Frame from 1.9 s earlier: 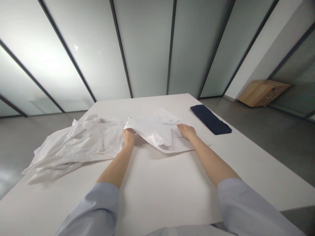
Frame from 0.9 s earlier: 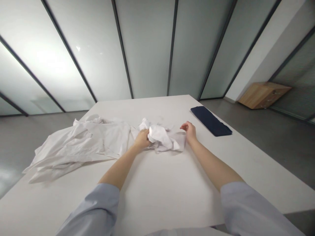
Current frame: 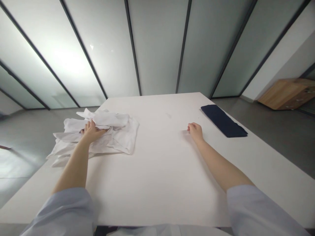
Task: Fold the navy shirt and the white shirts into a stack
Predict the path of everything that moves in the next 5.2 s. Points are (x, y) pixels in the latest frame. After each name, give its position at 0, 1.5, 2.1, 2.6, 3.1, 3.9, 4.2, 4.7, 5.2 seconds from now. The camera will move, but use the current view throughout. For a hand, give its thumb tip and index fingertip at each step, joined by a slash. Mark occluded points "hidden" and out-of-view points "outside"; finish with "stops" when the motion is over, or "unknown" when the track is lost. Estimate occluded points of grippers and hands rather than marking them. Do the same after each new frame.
navy shirt: (223, 121) (192, 118) (167, 122) (167, 123) (164, 128) (167, 136) (160, 130) (170, 133) (171, 133)
left hand: (106, 130)/(94, 121) (162, 136)/(160, 129) (166, 141)/(164, 130) (157, 132)/(162, 131) (146, 125)/(143, 120) (154, 125)/(158, 126) (129, 120)/(136, 116) (157, 132)/(153, 126) (158, 134)/(155, 128)
right hand: (189, 125)/(188, 128) (181, 132)/(187, 127) (180, 129)/(179, 133) (181, 128)/(180, 132) (182, 127)/(182, 128) (183, 128)/(182, 130) (172, 136)/(171, 130) (185, 129)/(188, 127) (190, 129)/(191, 128)

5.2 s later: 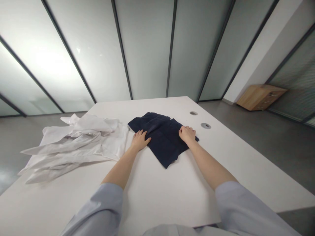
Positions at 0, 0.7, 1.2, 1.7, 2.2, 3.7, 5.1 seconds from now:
navy shirt: (162, 136) (163, 135) (161, 137) (168, 130) (159, 138) (74, 131) (80, 138)
left hand: (150, 138)/(146, 132) (148, 140)/(153, 128) (147, 139)/(150, 135) unknown
right hand: (180, 131)/(181, 130) (155, 146)/(152, 147) (172, 132)/(169, 130) (190, 125)/(193, 125) (164, 136)/(161, 140) (180, 126)/(179, 132) (164, 137)/(166, 129)

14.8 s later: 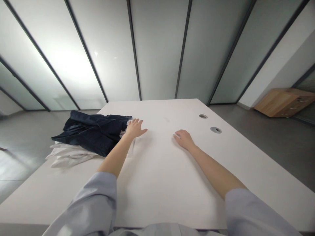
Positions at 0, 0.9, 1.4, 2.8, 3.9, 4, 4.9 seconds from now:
navy shirt: (94, 132) (111, 127) (161, 132) (175, 144) (173, 152) stops
left hand: (146, 130)/(143, 121) (139, 114)/(140, 111) (185, 150)/(175, 154) (165, 142)/(169, 144) (169, 146)/(168, 138) (163, 138)/(161, 134) (162, 139)/(156, 133)
right hand: (174, 136)/(174, 134) (179, 133)/(177, 135) (176, 135)/(174, 132) (184, 133)/(184, 131) (178, 135)/(180, 131) (182, 134)/(185, 129) (182, 136)/(184, 130)

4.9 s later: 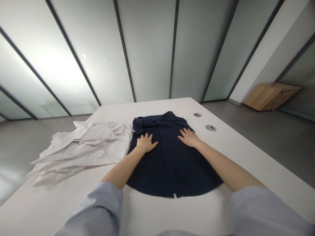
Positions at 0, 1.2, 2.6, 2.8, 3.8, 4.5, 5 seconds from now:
navy shirt: (169, 153) (167, 157) (166, 156) (166, 160) stops
left hand: (158, 142)/(152, 136) (153, 133)/(145, 128) (153, 119)/(148, 113) (157, 131)/(152, 124) (154, 134)/(151, 130) stops
right hand: (178, 136)/(180, 130) (172, 133)/(175, 127) (168, 120)/(171, 111) (168, 126)/(167, 119) (170, 131)/(172, 127) (186, 124)/(186, 122) (199, 126)/(200, 120)

